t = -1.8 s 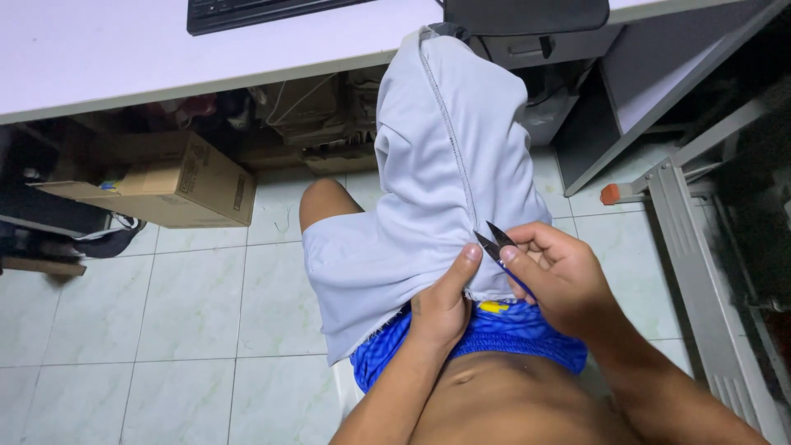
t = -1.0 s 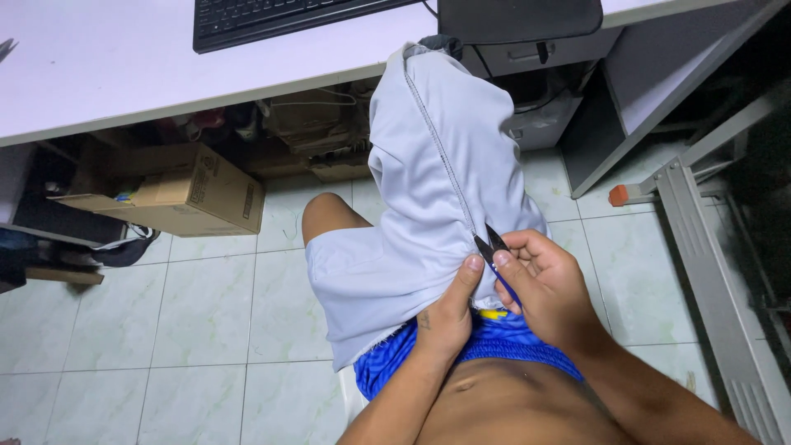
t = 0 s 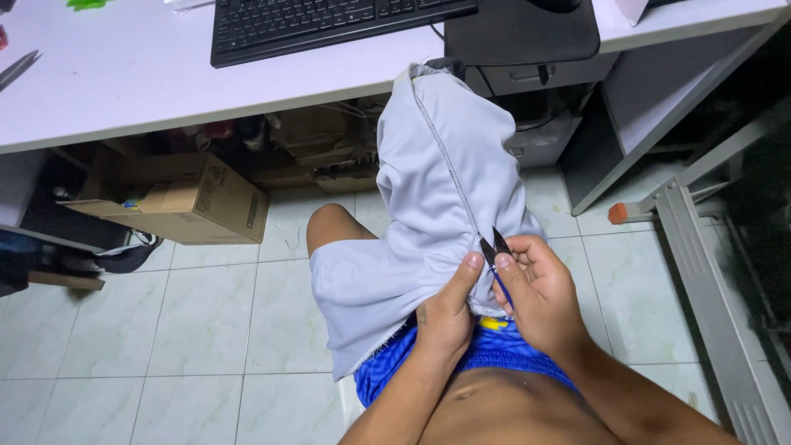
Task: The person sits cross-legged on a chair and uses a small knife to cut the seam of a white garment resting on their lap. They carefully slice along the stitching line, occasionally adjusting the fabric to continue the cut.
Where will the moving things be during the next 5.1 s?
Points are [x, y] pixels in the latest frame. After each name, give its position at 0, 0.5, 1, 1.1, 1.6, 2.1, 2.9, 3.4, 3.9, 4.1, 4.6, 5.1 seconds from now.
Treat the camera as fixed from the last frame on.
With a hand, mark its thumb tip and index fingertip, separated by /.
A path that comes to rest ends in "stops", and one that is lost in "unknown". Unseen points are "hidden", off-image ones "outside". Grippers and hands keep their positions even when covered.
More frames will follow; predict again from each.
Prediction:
blue-handled thread snips: [499, 263] [504, 249] [504, 277] [503, 275] [501, 269] [521, 262] [508, 285] [511, 280] [507, 277] [509, 264] [509, 278] [508, 282]
left hand: [490, 259]/[493, 248] [481, 262]/[487, 259] [474, 270]/[474, 252] [474, 267]/[474, 249] [486, 268]/[505, 293] [494, 284]/[483, 256] [481, 276]/[478, 249] [489, 277]/[482, 254] [487, 278]/[494, 258] [495, 293]/[501, 272] [485, 265]/[487, 251] [485, 270]/[490, 258]
right hand: [504, 257]/[494, 253] [510, 239]/[499, 235] [507, 271]/[494, 267] [507, 270]/[494, 266] [504, 263]/[496, 258] [523, 251]/[515, 249] [516, 283]/[503, 276] [519, 276]/[506, 269] [510, 273]/[505, 274] [508, 262]/[502, 264] [512, 275]/[506, 278] [513, 278]/[506, 281]

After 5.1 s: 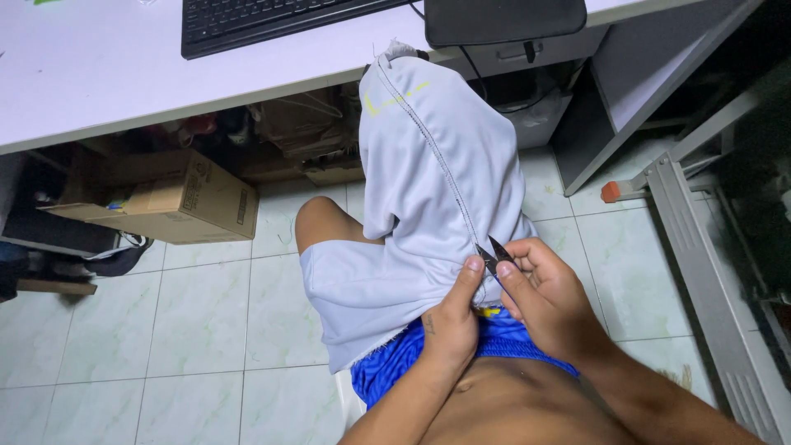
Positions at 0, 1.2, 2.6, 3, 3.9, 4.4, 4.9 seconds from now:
blue-handled thread snips: [499, 268] [499, 265] [501, 263] [500, 261] [502, 258] [501, 248] [506, 241]
left hand: [475, 258]/[480, 245] [483, 267]/[480, 245] [489, 271]/[486, 249] [490, 271]/[482, 243] [492, 272]/[484, 243] [492, 274]/[492, 240] [504, 369]/[497, 349]
right hand: [503, 265]/[497, 267] [505, 261]/[493, 255] [508, 261]/[494, 258] [507, 259]/[493, 257] [509, 255]/[495, 254] [503, 245]/[497, 246] [509, 235]/[503, 236]

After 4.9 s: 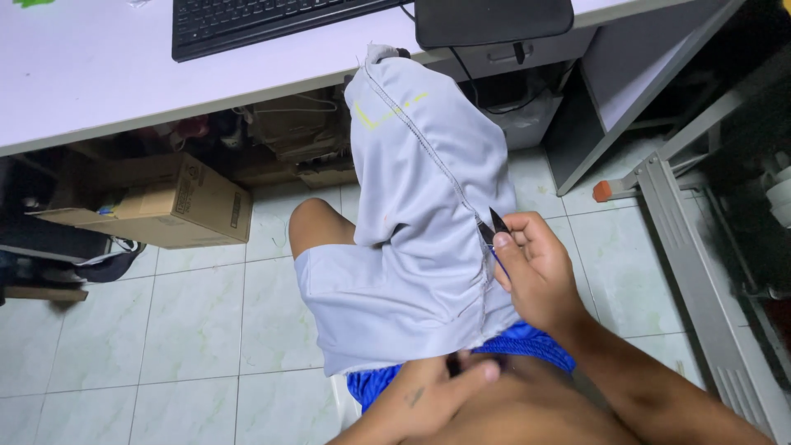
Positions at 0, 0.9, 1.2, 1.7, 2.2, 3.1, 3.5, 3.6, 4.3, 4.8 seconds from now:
blue-handled thread snips: [497, 240] [501, 253] [500, 252] [498, 253] [492, 232] [493, 219] [493, 234] [491, 233] [492, 242] [495, 239]
left hand: [496, 365]/[489, 346] [484, 248]/[480, 239] [484, 249]/[482, 246] [480, 250]/[478, 248] [487, 259]/[485, 263] [474, 245]/[471, 239] [475, 236]/[477, 223] [474, 234]/[475, 223] stops
right hand: [500, 234]/[494, 234] [503, 244]/[488, 241] [500, 243]/[484, 246] [503, 247]/[487, 246] [497, 229]/[485, 225] [498, 215]/[487, 210] [497, 223]/[482, 222] [495, 224]/[480, 224] [496, 230]/[482, 229] [501, 231]/[486, 229]

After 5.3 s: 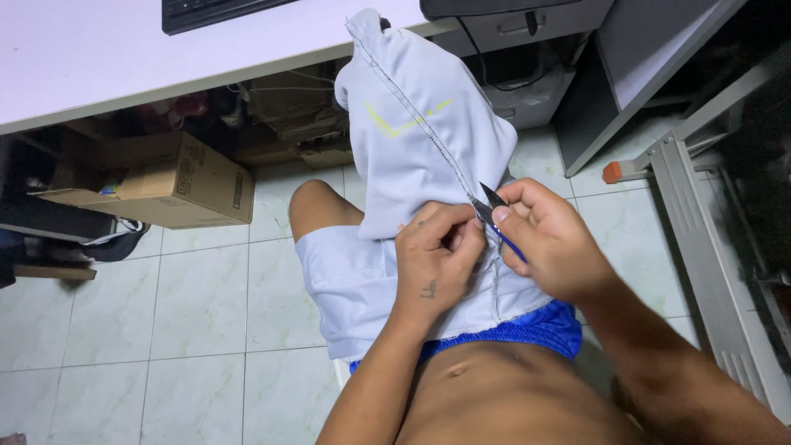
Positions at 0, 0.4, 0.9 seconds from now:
blue-handled thread snips: [496, 219] [504, 193] [511, 239]
left hand: [473, 219]/[477, 219] [497, 245]/[497, 247] [499, 236]/[488, 228]
right hand: [502, 213]/[487, 209] [511, 189]/[500, 181] [517, 228]/[505, 221]

